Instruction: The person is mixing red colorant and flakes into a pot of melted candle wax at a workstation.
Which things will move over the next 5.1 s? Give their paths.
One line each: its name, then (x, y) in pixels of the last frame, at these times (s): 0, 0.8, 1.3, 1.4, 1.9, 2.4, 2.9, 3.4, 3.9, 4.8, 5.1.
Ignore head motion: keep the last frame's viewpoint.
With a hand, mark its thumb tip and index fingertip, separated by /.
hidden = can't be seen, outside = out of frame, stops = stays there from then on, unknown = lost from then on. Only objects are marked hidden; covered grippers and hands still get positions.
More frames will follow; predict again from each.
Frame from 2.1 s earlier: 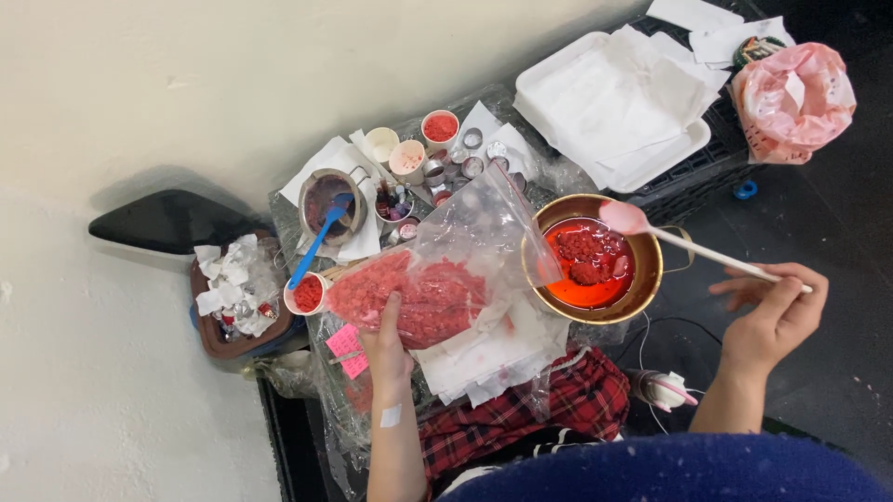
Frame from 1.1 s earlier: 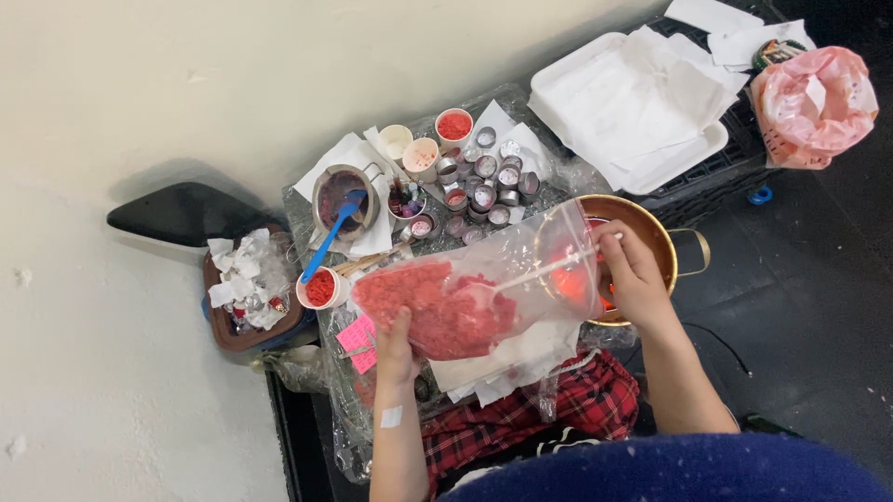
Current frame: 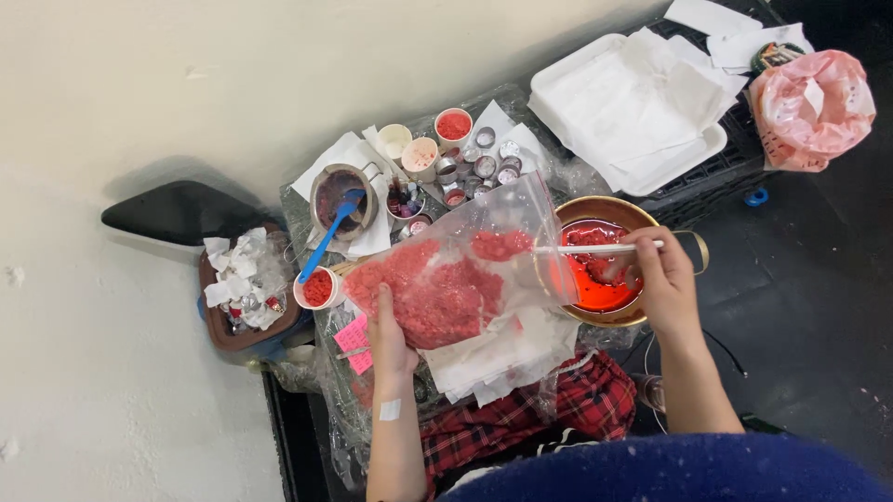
clear zip bag of red flakes: (453, 272) (480, 260) (473, 258) (472, 257) (454, 252) (409, 266) (315, 321) (308, 324) (340, 308) (650, 90) (696, 107)
long-handled pink spoon: (565, 250) (660, 253) (699, 262) (683, 263) (704, 255) (618, 254) (464, 245) (401, 236) (345, 219) (361, 230) (361, 230)
left hand: (382, 287)/(390, 273) (401, 263)/(413, 250) (404, 262)/(410, 250) (401, 262)/(408, 250) (375, 270)/(393, 253) (359, 308)/(380, 274) (283, 383)/(293, 347) (274, 390)/(285, 354) (299, 371)/(318, 337) (529, 103)/(537, 113) (612, 139)/(605, 131)
right hand: (643, 240)/(627, 243) (755, 260)/(732, 260) (782, 280)/(760, 280) (759, 287)/(742, 280) (781, 285)/(760, 282) (698, 267)/(680, 264) (520, 245)/(519, 240) (439, 259)/(446, 255) (408, 274)/(399, 247) (715, 59)/(701, 37) (742, 117)/(745, 100)

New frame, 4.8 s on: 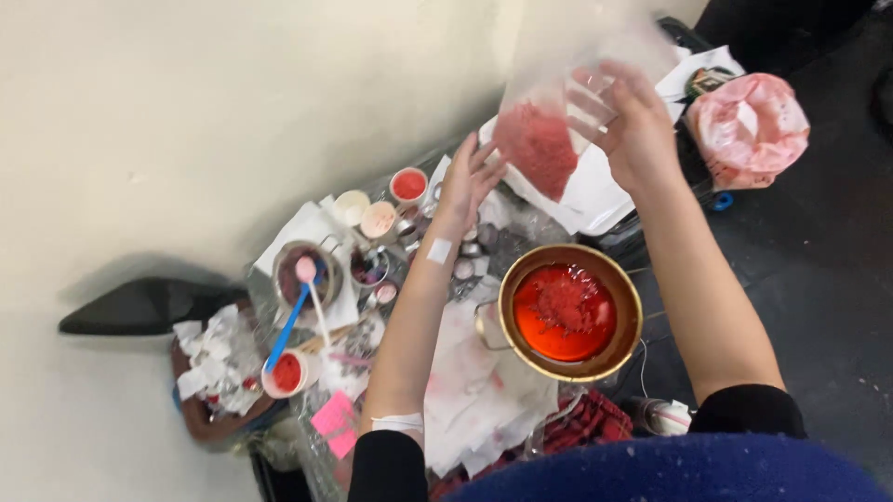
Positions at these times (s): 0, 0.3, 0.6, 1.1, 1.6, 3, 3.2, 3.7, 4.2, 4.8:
clear zip bag of red flakes: (569, 114) (628, 115) (623, 105) stops
paper cup of red flakes: (409, 187) (409, 187) (409, 187) (409, 187) (409, 187) (413, 174) (378, 242) (504, 265) (558, 269) (553, 268)
left hand: (467, 137)/(479, 143) (547, 162)/(542, 153) (473, 266)/(476, 251) (321, 366)/(302, 351) (302, 340)/(282, 327) (374, 282)/(345, 261) (402, 272)/(351, 231) (503, 291)/(491, 241) (552, 295)/(556, 245) (540, 289)/(552, 240)
right hand: (622, 78)/(606, 60) (672, 119)/(673, 102) (660, 162)/(662, 142) (499, 311)/(495, 284) (351, 228)/(351, 214) (415, 170)/(433, 151) (390, 229)/(399, 203) (522, 272)/(519, 237) (566, 285)/(578, 253) (571, 279)/(572, 256)

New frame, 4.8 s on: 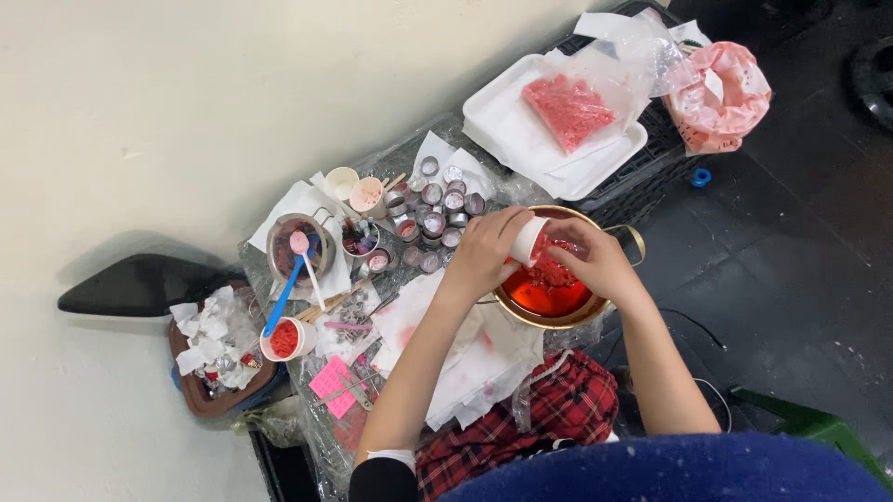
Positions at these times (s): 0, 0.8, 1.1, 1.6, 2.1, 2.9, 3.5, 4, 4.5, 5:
paper cup of red flakes: (532, 241) (540, 246) (541, 241) (547, 237) (548, 235) (569, 236) (582, 235) (574, 232) (578, 234) (565, 233)
left hand: (520, 262)/(530, 212) (527, 270)/(541, 211) (550, 271)/(540, 208) (561, 267)/(548, 211) (560, 262)/(545, 201) (567, 276)/(554, 210) (583, 268)/(564, 212) (585, 262)/(550, 196) (580, 264)/(563, 209) (578, 262)/(551, 205)
right hand: (550, 252)/(550, 231) (558, 255)/(546, 217) (533, 280)/(540, 209) (542, 263)/(547, 209) (539, 258)/(552, 203) (559, 238)/(565, 207) (570, 219)/(571, 217) (572, 252)/(569, 205) (566, 244)/(571, 213) (570, 259)/(566, 200)

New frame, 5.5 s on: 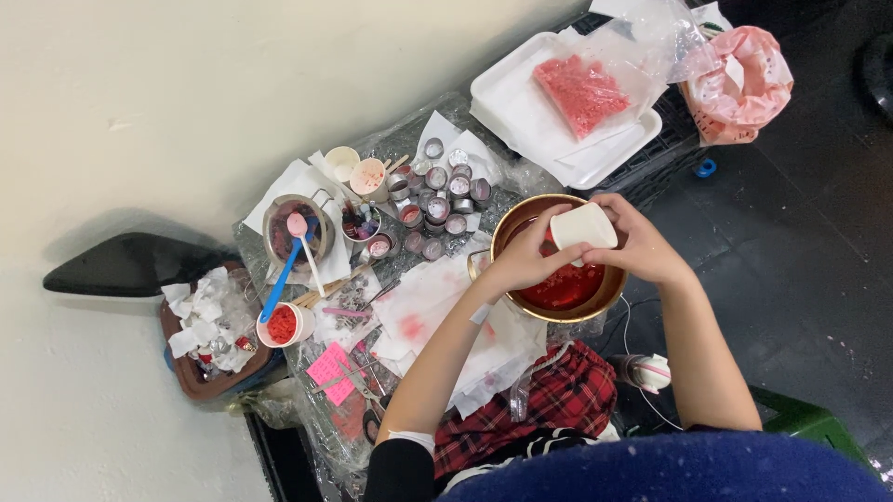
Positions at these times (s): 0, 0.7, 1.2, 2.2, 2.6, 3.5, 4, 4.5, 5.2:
left hand: (582, 253)/(568, 206) (585, 264)/(574, 207) (579, 259)/(568, 202) (568, 250)/(565, 213) (567, 247)/(567, 216) (571, 256)/(561, 205) (570, 247)/(562, 215) (571, 256)/(563, 223) (566, 245)/(555, 223)
right hand: (583, 258)/(584, 205) (556, 251)/(583, 209) (560, 247)/(582, 205) (572, 252)/(573, 207) (569, 249)/(586, 208) (588, 224)/(584, 200) (615, 209)/(590, 207) (597, 233)/(601, 192) (582, 232)/(576, 203)

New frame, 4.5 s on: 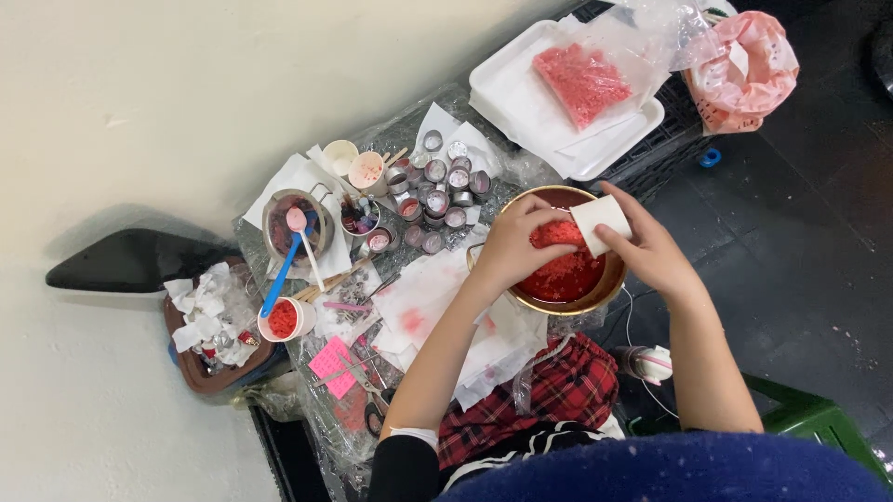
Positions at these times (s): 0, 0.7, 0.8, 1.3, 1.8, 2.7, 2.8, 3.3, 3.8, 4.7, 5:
paper cup of red flakes: (600, 224) (583, 229) (584, 225) (596, 217) (606, 218) (606, 217) (610, 216) (614, 210) (607, 211) (545, 222) (485, 177)
left hand: (573, 251)/(564, 218) (568, 240)/(557, 218) (569, 237)/(559, 214) (575, 233)/(558, 215) (573, 243)/(563, 217) (561, 229)/(566, 217) (555, 236)/(554, 230) (540, 241)/(538, 238) (542, 247)/(544, 242) (533, 255)/(521, 210) (476, 238)/(455, 199)
right hand: (599, 228)/(603, 186) (584, 227)/(578, 198) (583, 223)/(577, 195) (598, 212)/(595, 185) (616, 210)/(608, 185) (637, 202)/(601, 199) (639, 200)/(604, 199) (648, 196)/(605, 196) (641, 197)/(602, 197) (559, 242)/(548, 185) (499, 216)/(479, 151)

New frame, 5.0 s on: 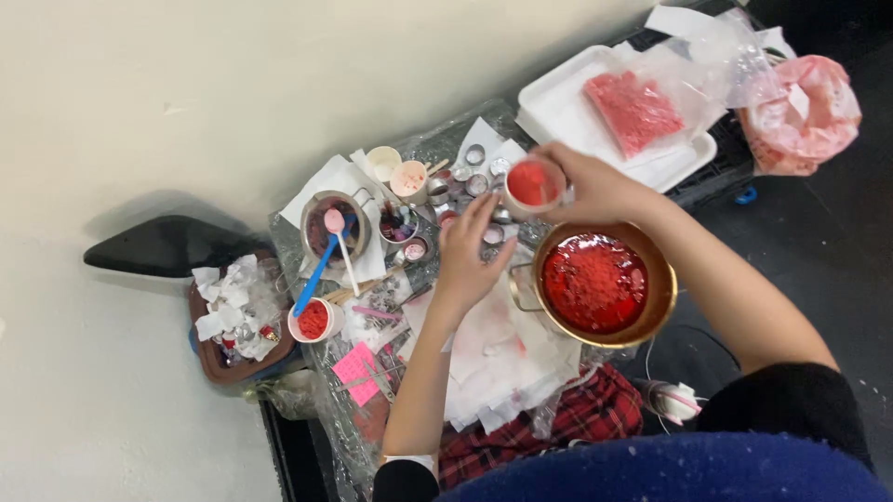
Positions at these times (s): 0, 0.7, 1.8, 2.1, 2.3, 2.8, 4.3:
long-handled pink spoon: (343, 251) (343, 251) (343, 251) (343, 251) (348, 234) (357, 235) (355, 226)
paper cup of red flakes: (533, 187) (506, 135) (503, 122) stops
blue spatula: (318, 271) (318, 271) (318, 271) (331, 247) (317, 251) (307, 257) (658, 300)
left hand: (517, 247)/(500, 206) (459, 254)/(459, 249) (350, 271)/(347, 259) (347, 265)/(333, 262) (340, 265)/(329, 263) (327, 283)/(320, 283) (527, 288)/(521, 278)
right hand: (542, 227)/(528, 159) (515, 166)/(523, 110) (414, 296)/(391, 273) (370, 251)/(359, 232) (372, 245)/(365, 228) (392, 249)/(368, 219) (649, 286)/(638, 292)

